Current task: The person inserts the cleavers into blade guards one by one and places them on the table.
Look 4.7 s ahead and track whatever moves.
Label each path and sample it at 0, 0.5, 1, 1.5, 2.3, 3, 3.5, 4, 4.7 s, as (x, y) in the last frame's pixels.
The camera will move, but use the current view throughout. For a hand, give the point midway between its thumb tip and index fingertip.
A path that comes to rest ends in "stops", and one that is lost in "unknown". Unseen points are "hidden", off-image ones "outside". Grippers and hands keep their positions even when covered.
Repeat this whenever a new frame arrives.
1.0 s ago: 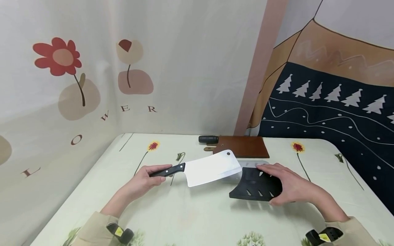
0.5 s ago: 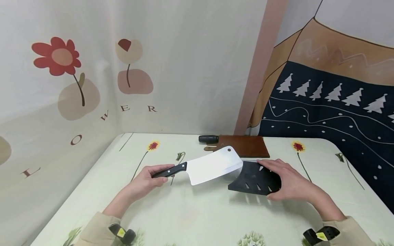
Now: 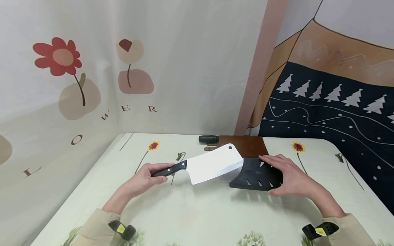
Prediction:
steel cleaver with black handle: (201, 166) (201, 168) (201, 181) (200, 183) (202, 184) (210, 181) stops
black slotted blade guard: (259, 175) (261, 176) (261, 181) (262, 186) (262, 190) (256, 184) (256, 181) (254, 180) (252, 184)
left hand: (165, 173) (165, 175) (163, 183) (164, 180) (169, 175) (176, 176) stops
right hand: (258, 175) (261, 176) (261, 181) (261, 186) (261, 189) (257, 183) (256, 181) (255, 179) (252, 181)

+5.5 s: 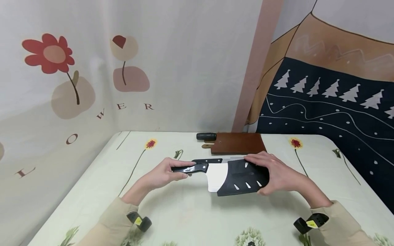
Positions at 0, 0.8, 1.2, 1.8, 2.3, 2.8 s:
steel cleaver with black handle: (219, 174) (226, 173) (228, 178) (230, 186) (232, 194) (232, 196)
black slotted blade guard: (245, 178) (245, 176) (247, 181) (250, 191) (251, 200) (250, 202)
left hand: (185, 171) (197, 172) (199, 177) (194, 183) (191, 189) (191, 191)
right hand: (246, 175) (246, 175) (246, 180) (250, 191) (251, 200) (250, 202)

